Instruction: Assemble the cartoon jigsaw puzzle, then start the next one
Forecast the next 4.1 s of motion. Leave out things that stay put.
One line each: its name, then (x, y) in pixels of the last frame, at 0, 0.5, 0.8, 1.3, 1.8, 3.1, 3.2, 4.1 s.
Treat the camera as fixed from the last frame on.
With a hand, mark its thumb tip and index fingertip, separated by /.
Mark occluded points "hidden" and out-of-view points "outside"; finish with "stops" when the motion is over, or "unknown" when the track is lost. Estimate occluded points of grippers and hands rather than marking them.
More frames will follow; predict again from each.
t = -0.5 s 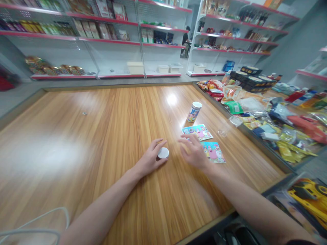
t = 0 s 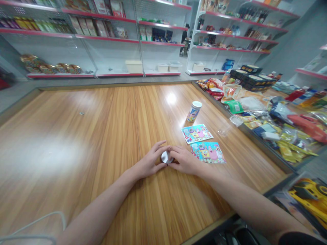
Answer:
cartoon-printed puzzle can: (194, 112) (194, 112) (194, 112) (194, 112) (194, 112) (140, 137) (141, 139) (146, 142)
round white lid: (167, 157) (209, 133) (212, 133) stops
round white lid: (197, 104) (197, 104) (197, 104) (197, 104) (197, 104) (143, 135) (147, 138) (149, 141)
assembled SpongeBob jigsaw puzzle: (208, 152) (208, 152) (208, 152) (211, 152) (216, 151) stops
left hand: (166, 164)/(171, 148) (166, 162)/(171, 149) (165, 162)/(171, 151) (166, 163)/(172, 154) (165, 162)/(172, 156) (141, 141)/(137, 131) (142, 142)/(142, 133) (150, 145)/(148, 138)
right hand: (169, 164)/(170, 161) (206, 134)/(209, 130) (186, 153)/(192, 134) (196, 161)/(192, 139) (189, 149)/(185, 137) (150, 145)/(150, 129) (152, 142)/(152, 126) (149, 144)/(144, 135)

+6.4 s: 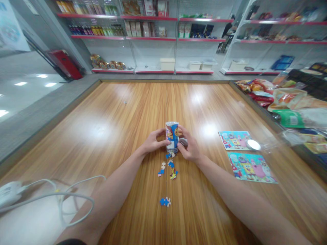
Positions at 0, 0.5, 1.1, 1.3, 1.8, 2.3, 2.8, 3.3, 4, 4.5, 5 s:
cartoon-printed puzzle can: (172, 136) (168, 132) (167, 129) (169, 132) (172, 137) (171, 136) (175, 133) (178, 123) stops
bunch of loose jigsaw pieces: (169, 165) (169, 165) (169, 165) (169, 165) (169, 165) (169, 165) (169, 165) (169, 165) (173, 165) (174, 184) (174, 179)
left hand: (170, 144)/(172, 131) (166, 138)/(168, 129) (161, 126)/(164, 127) (163, 126)/(167, 133) (167, 132)/(168, 121) (164, 136)/(161, 121) (169, 133)/(168, 138) (170, 134)/(171, 135) (180, 160)/(179, 140) (173, 202)/(174, 159) (173, 185)/(175, 158)
right hand: (179, 144)/(180, 126) (178, 144)/(177, 127) (175, 144)/(175, 129) (174, 144)/(176, 129) (179, 141)/(176, 127) (177, 143)/(173, 131) (173, 142)/(176, 134) (181, 133)/(180, 127) (174, 157)/(175, 142) (172, 208)/(173, 159) (171, 191)/(172, 158)

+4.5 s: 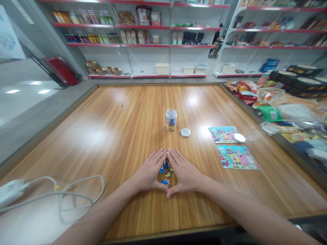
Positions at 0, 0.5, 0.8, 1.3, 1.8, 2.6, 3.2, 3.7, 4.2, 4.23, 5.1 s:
bunch of loose jigsaw pieces: (167, 171) (165, 167) (159, 167) (162, 169) (165, 167) (165, 170) (165, 166) (168, 170) (166, 171) stops
left hand: (168, 193)/(168, 154) (168, 178)/(169, 153) (157, 178)/(158, 151) (167, 181)/(168, 154) (168, 173)/(171, 162) (171, 179)/(173, 160) (164, 184)/(160, 156) (169, 177)/(167, 169) (166, 172)/(167, 167) (165, 171)/(168, 167) (165, 184)/(165, 161)
right hand: (168, 197)/(168, 153) (167, 183)/(166, 153) (166, 182)/(165, 155) (167, 178)/(165, 156) (171, 170)/(169, 165) (168, 166)/(169, 169) (184, 176)/(184, 150) (173, 182)/(172, 168) (175, 169)/(170, 166) (175, 169)/(170, 166) (172, 191)/(172, 159)

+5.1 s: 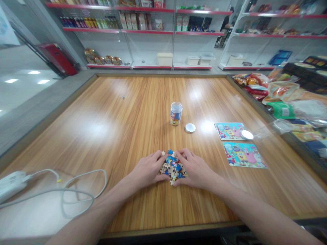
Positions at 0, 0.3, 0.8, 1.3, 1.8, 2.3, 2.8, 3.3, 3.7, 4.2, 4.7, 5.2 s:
left hand: (169, 179)/(169, 156) (171, 173)/(170, 163) (170, 170)/(172, 166) (165, 165)/(168, 156) (167, 175)/(166, 154) (170, 168)/(167, 161) (166, 165)/(169, 162) (156, 169)/(159, 157) (165, 168)/(167, 163) (168, 167)/(171, 166) (166, 170)/(167, 152) (169, 170)/(170, 159)
right hand: (175, 187)/(175, 154) (173, 181)/(172, 162) (174, 172)/(171, 167) (179, 169)/(173, 158) (181, 179)/(176, 152) (175, 177)/(175, 159) (177, 167)/(174, 161) (172, 187)/(172, 153) (172, 175)/(171, 160) (175, 167)/(173, 166) (175, 181)/(174, 150) (176, 171)/(173, 159)

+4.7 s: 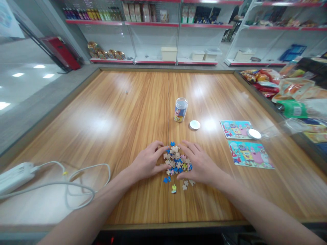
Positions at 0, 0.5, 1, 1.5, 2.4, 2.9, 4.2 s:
left hand: (169, 166)/(170, 149) (172, 167)/(173, 156) (170, 162)/(171, 163) (170, 166)/(174, 159) (173, 171)/(174, 165) (171, 167)/(170, 166) (165, 159)/(168, 160)
right hand: (178, 178)/(178, 146) (179, 168)/(177, 156) (180, 163)/(179, 163) (182, 162)/(179, 159) (182, 159)/(183, 163) (183, 161)/(183, 163) (185, 160)/(182, 161)

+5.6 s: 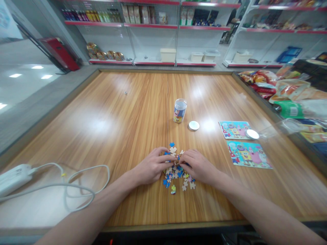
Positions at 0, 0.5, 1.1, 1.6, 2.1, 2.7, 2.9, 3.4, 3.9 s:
left hand: (162, 165)/(177, 165) (162, 165)/(175, 166) (163, 167)/(176, 168) (168, 167)/(174, 167) (171, 171)/(173, 167) (167, 168)/(167, 165) (168, 168)/(168, 167) (171, 164)/(174, 167) (169, 165)/(170, 163)
right hand: (181, 163)/(182, 165) (182, 165)/(180, 166) (181, 160)/(181, 162) (185, 161)/(182, 157) (176, 173)/(177, 167) (181, 166)/(180, 167) (182, 166)/(177, 169) (178, 166)/(180, 165) (179, 164)/(180, 164)

